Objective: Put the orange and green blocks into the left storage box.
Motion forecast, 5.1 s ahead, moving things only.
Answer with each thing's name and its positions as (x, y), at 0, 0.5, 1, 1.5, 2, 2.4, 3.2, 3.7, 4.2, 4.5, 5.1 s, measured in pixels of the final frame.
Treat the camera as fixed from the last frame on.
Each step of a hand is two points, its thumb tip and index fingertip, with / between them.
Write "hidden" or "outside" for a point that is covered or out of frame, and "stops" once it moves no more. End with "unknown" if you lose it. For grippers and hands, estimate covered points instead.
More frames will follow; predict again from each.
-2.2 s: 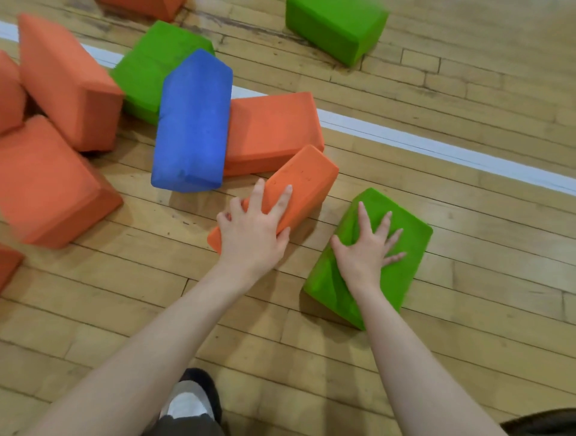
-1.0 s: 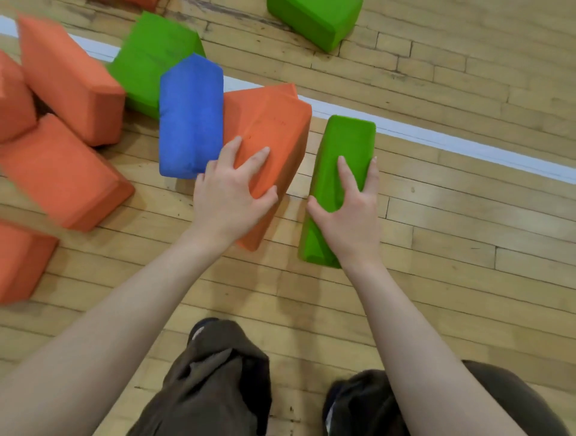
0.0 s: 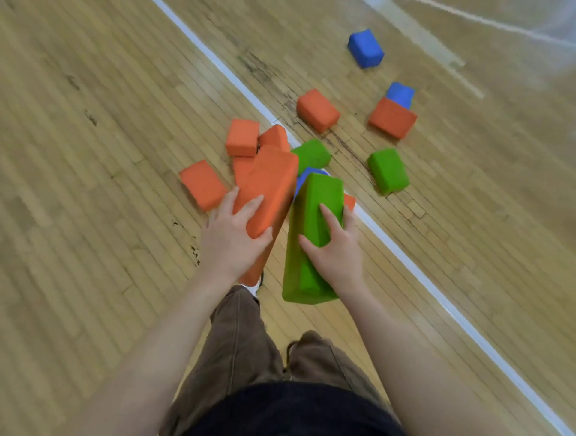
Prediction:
orange foam block: (266, 202) outside outside hidden hidden hidden outside outside outside outside hidden
green foam block: (314, 236) (235, 335) outside outside outside outside outside outside stops
left hand: (272, 227)/(260, 195) outside outside unknown
right hand: (299, 235)/(324, 200) outside/(185, 396) outside outside unknown

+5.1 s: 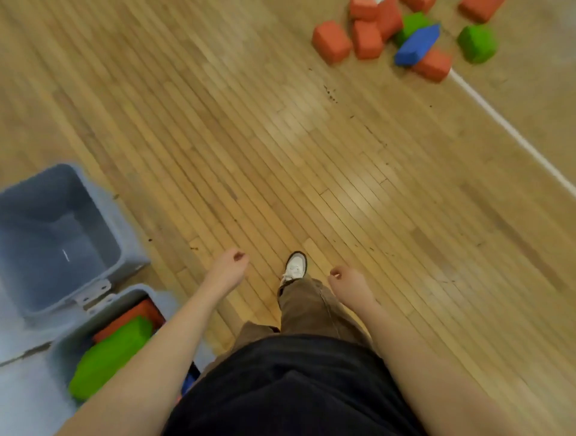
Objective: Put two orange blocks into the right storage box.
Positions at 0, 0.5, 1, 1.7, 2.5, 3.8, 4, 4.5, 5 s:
orange foam block: (331, 41) (331, 41) (331, 41) (331, 41) (331, 41) (329, 39) (333, 25) outside outside
left hand: (248, 253)/(251, 256) (236, 146)/(236, 155) (223, 1)/(226, 15) outside outside (328, 22)/(329, 18) (331, 11)/(335, 7) outside outside
right hand: (328, 274)/(331, 271) (312, 125)/(310, 128) (303, 15)/(303, 24) outside outside (332, 28)/(341, 26) (333, 24)/(341, 15) outside (352, 7)/(361, 0)

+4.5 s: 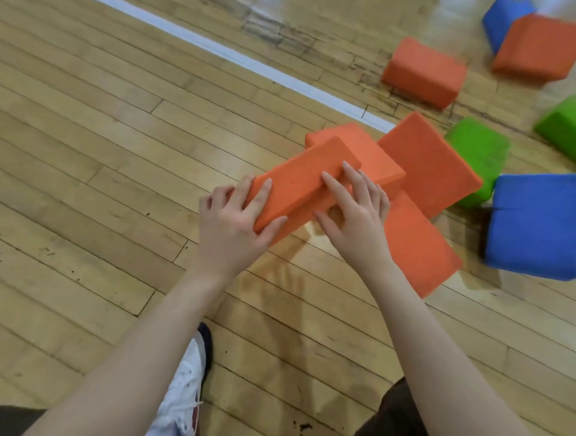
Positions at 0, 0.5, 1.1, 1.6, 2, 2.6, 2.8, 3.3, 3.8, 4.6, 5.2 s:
orange foam block: (297, 186) (292, 175) (266, 167) (272, 194) (280, 177) hidden hidden hidden hidden hidden hidden
orange foam block: (364, 155) (353, 160) (325, 162) (327, 193) (356, 188) hidden hidden hidden hidden hidden hidden
left hand: (283, 216)/(265, 183) (298, 203)/(285, 172) (277, 203)/(261, 176) (279, 224)/(267, 197) (291, 205)/(276, 168) unknown
right hand: (318, 210)/(324, 174) (333, 194)/(347, 167) (350, 182)/(348, 164) (312, 240)/(333, 201) (347, 222)/(375, 183) unknown

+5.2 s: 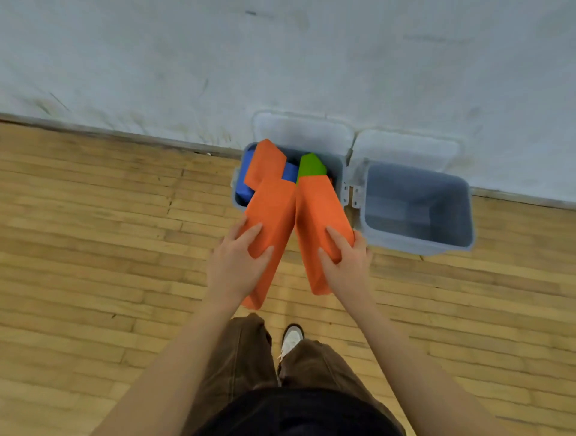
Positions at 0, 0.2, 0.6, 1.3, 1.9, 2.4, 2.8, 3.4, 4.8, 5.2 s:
orange foam block: (268, 229) (236, 180) (217, 119) (287, 154) (287, 157) (285, 159) (285, 159) (285, 159) hidden hidden
orange foam block: (322, 229) (289, 177) (266, 128) (331, 155) (322, 165) (323, 168) (323, 168) (323, 168) hidden hidden
left hand: (274, 246)/(261, 221) (236, 188)/(225, 170) (212, 119)/(208, 108) (285, 148)/(278, 144) (283, 153)/(276, 147) (277, 87)/(279, 85) (242, 137)/(247, 142) (277, 289)/(283, 291) outside outside
right hand: (322, 247)/(330, 223) (284, 183)/(289, 162) (254, 121)/(263, 107) (317, 158)/(326, 148) (315, 159)/(318, 158) (324, 105)/(327, 106) (284, 195)/(288, 199) (216, 375)/(223, 375) outside outside

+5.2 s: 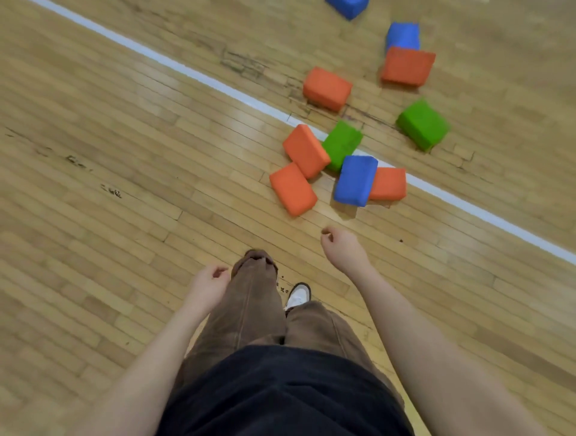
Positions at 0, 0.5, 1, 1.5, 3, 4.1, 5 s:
orange foam block: (293, 189) (293, 189) (293, 189) (294, 190) (279, 142) (270, 135) (300, 84)
orange foam block: (307, 150) (307, 150) (307, 150) (307, 150) (307, 150) (296, 142) (336, 127)
left hand: (227, 268)/(227, 265) (227, 124)/(227, 127) (280, 148)/(280, 143) (293, 180)/(295, 162) (271, 148)/(267, 138) (267, 140)/(264, 131) (287, 105)/(288, 87)
right hand: (326, 235)/(323, 233) (297, 127)/(298, 129) (302, 159)/(306, 157) (300, 183)/(308, 182) (295, 143)/(308, 128) (293, 148)/(301, 135) (327, 124)/(346, 111)

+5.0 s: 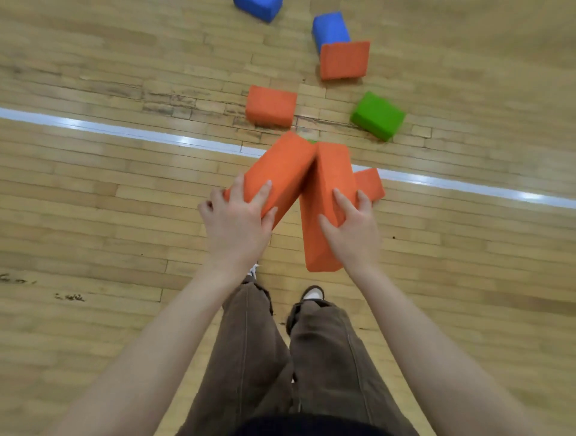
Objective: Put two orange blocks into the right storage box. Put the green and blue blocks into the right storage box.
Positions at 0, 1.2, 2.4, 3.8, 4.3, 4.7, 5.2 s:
orange foam block: (275, 178) outside outside outside outside outside hidden
orange foam block: (327, 205) outside outside outside outside outside hidden
left hand: (269, 212)/(262, 188) outside outside outside outside outside outside
right hand: (321, 214)/(335, 188) outside outside outside outside outside outside

